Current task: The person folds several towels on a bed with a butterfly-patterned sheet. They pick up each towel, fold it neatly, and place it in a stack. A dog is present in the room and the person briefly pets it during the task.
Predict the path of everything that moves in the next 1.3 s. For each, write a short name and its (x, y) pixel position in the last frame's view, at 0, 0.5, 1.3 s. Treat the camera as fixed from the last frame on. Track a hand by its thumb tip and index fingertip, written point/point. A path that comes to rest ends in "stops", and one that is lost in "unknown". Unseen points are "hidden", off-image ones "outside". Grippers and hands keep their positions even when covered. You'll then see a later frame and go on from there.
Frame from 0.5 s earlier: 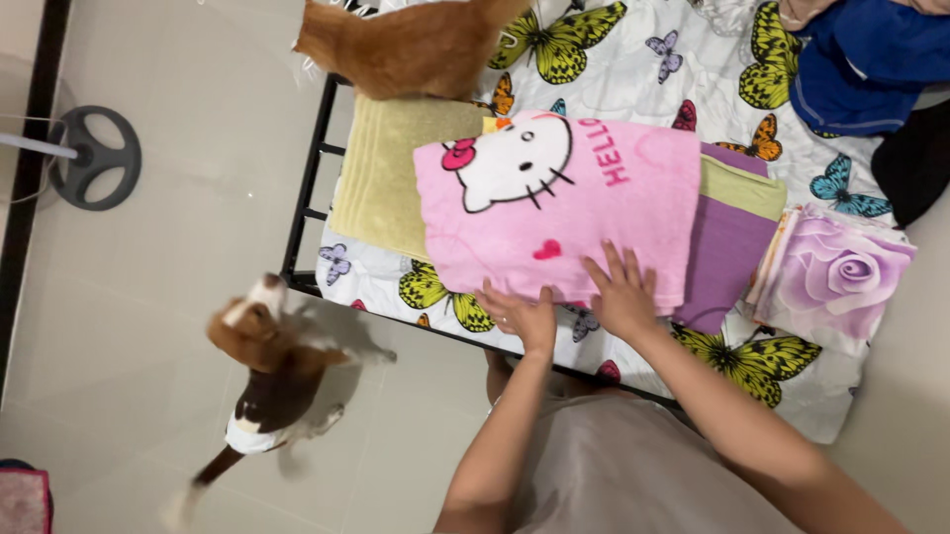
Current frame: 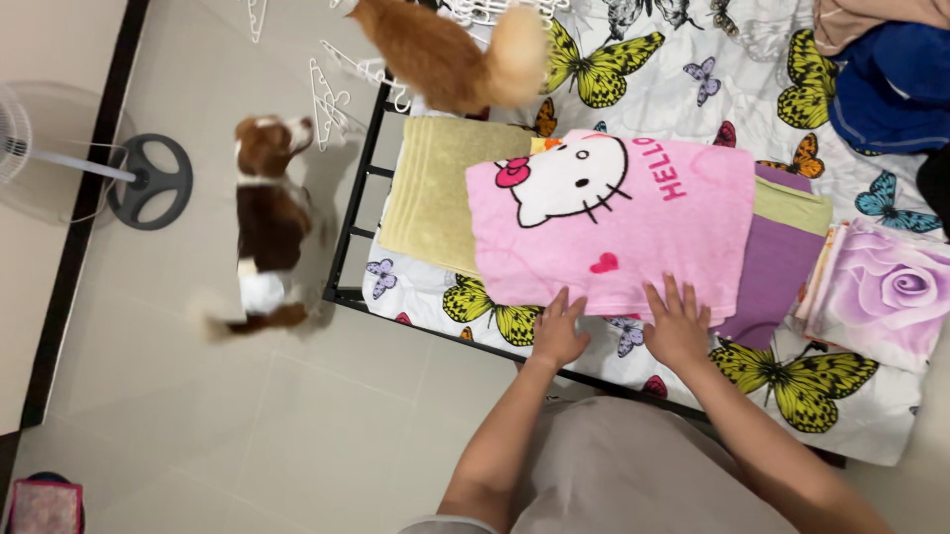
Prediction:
left hand: (588, 337)/(583, 296) (572, 323)/(569, 297) (548, 319)/(537, 275)
right hand: (646, 327)/(647, 281) (657, 335)/(675, 298) (657, 337)/(674, 299)

